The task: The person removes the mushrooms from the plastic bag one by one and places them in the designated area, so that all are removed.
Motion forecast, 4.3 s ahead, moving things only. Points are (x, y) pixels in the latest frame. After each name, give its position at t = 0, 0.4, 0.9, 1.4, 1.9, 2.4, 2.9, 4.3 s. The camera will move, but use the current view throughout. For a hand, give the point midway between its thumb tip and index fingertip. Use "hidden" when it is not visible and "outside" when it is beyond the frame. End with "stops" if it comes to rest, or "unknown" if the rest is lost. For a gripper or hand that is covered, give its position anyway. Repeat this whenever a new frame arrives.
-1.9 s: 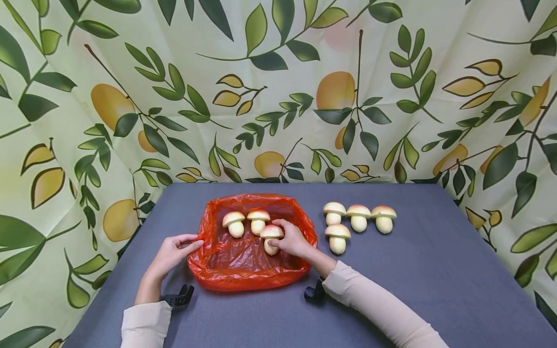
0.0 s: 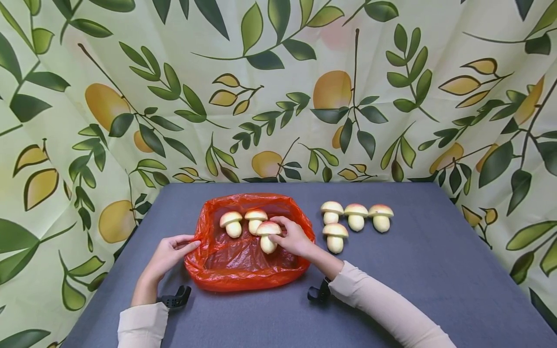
cream mushroom with reddish cap: (269, 235) (271, 238) (279, 239) (290, 238) (299, 234) (311, 229) (323, 227) (353, 231)
right hand: (272, 230) (274, 233) (282, 233) (294, 232) (304, 229) (316, 222) (329, 220) (359, 226)

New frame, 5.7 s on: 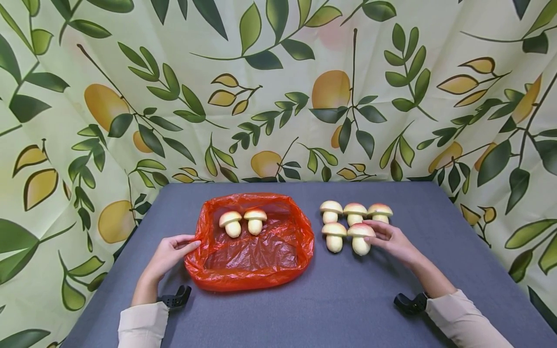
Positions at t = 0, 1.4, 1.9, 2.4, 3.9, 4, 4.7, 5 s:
right hand: (368, 232) (366, 233) (365, 233) (369, 232) (351, 226) (346, 227) (313, 236) (306, 237)

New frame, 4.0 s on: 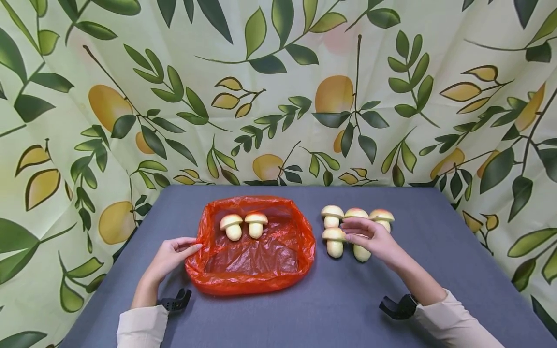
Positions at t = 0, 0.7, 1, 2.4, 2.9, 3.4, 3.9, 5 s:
right hand: (347, 232) (315, 241) (307, 241) (276, 237) (269, 236) (263, 235) (262, 231) (256, 232)

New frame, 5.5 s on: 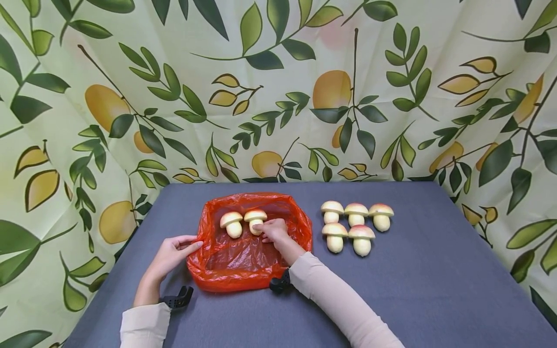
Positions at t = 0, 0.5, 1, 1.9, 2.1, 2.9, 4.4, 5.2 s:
cream mushroom with reddish cap: (256, 220) (254, 220) (253, 223) (258, 227) (259, 229) (265, 233) (281, 238) (302, 231)
right hand: (258, 228) (257, 229) (256, 231) (263, 235) (264, 237) (272, 242) (289, 249) (310, 241)

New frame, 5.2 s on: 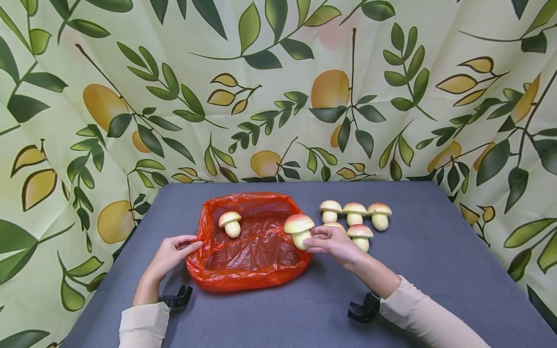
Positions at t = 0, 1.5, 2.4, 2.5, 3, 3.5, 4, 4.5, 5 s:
cream mushroom with reddish cap: (300, 230) (329, 232) (347, 227) (350, 227) (356, 225) (367, 223) (379, 225) (384, 229) (388, 233)
right hand: (308, 241) (337, 245) (356, 238) (359, 237) (368, 235) (378, 232) (387, 234) (394, 239) (400, 243)

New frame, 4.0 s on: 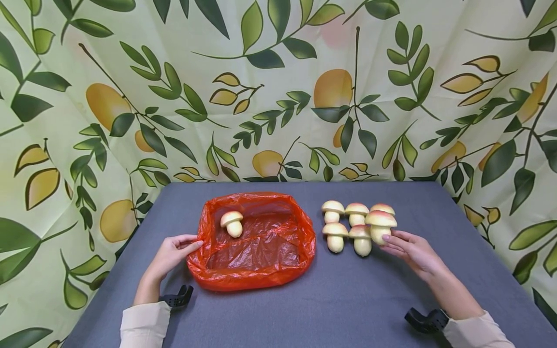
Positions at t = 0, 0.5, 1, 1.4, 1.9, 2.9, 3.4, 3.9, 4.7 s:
cream mushroom with reddish cap: (381, 226) (387, 230) (391, 234) (392, 236) (392, 240) stops
right hand: (389, 235) (396, 240) (402, 244) (403, 247) (403, 250) (399, 253) (400, 253) (399, 255) (405, 254)

